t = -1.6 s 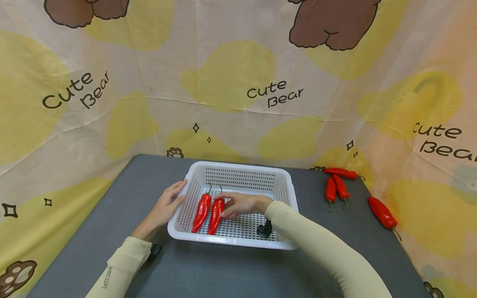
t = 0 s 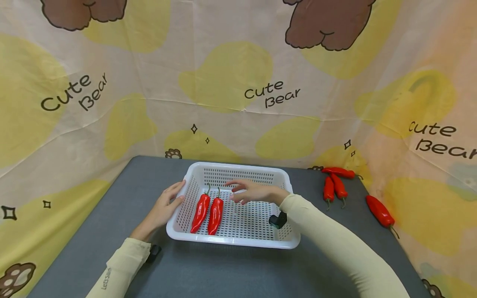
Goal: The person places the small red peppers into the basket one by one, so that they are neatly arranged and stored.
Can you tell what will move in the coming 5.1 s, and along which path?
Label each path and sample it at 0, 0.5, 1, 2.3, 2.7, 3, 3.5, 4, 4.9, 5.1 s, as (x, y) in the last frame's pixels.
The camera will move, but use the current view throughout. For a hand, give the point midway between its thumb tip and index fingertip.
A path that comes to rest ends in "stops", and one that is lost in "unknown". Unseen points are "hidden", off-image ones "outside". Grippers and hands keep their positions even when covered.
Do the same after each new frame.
small red pepper: (329, 190) (329, 190) (329, 190) (329, 190) (329, 190) (329, 190) (329, 190) (329, 190) (316, 188) (316, 189)
right hand: (224, 193) (236, 183) (249, 175) (287, 161) (301, 162) (310, 166) (321, 174) (321, 178) (318, 184) (317, 188)

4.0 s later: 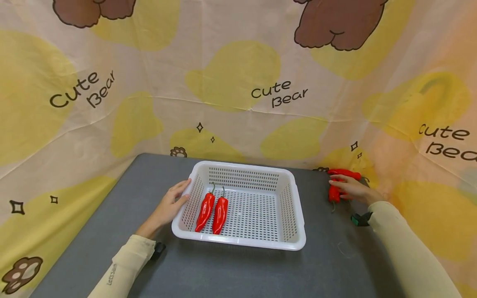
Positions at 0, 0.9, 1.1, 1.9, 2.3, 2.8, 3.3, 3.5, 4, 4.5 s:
small red pepper: (334, 192) (324, 191) (324, 191) (322, 196) (318, 191) (325, 193) (326, 191) (327, 190) (326, 183) (316, 178)
right hand: (327, 180) (323, 186) (323, 190) (318, 198) (319, 194) (321, 187) (324, 184) (325, 184) (323, 176) (314, 171)

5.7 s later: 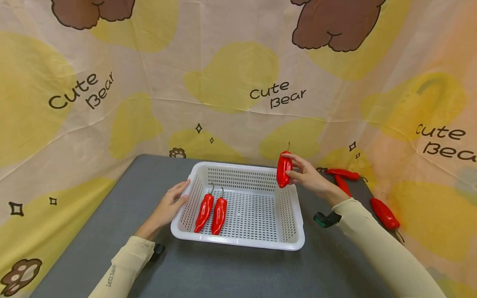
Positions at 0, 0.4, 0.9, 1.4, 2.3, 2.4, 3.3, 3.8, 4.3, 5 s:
small red pepper: (284, 169) (278, 171) (271, 174) (261, 174) (244, 188) (243, 190) (238, 199) (237, 201) (235, 206) (235, 215)
right hand: (281, 164) (275, 165) (267, 169) (257, 169) (239, 184) (238, 186) (233, 196) (232, 198) (230, 203) (229, 211)

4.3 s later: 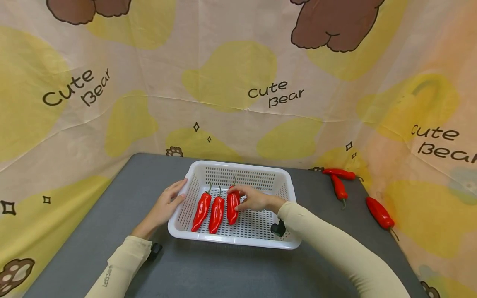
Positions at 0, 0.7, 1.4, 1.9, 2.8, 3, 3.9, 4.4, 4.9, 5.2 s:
small red pepper: (233, 205) (233, 215) stops
right hand: (228, 202) (227, 210) (227, 212) (227, 212) (234, 199) (235, 195) (254, 177) (277, 167) (301, 164) (314, 167)

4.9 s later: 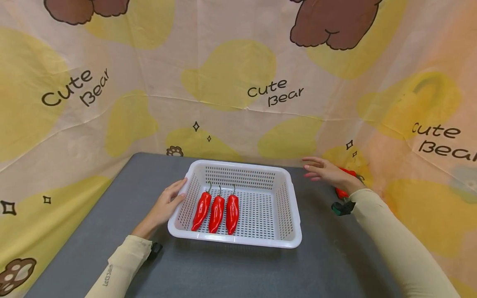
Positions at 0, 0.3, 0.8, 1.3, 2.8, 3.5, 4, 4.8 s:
small red pepper: (341, 192) (341, 192) (341, 192) (341, 192) (338, 194) (337, 191) (337, 186) (331, 187)
right hand: (301, 163) (314, 166) (328, 173) (332, 179) (335, 194) (330, 194) (327, 187) (334, 175)

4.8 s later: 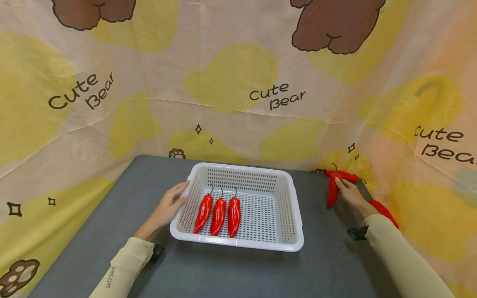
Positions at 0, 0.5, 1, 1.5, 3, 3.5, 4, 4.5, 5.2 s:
small red pepper: (333, 190) (335, 192) (332, 191) (329, 193) (328, 189) (323, 190) (319, 188) (315, 189) (309, 188)
right hand: (336, 178) (336, 178) (330, 184) (329, 181) (325, 179) (319, 179) (315, 178) (312, 180) (304, 180)

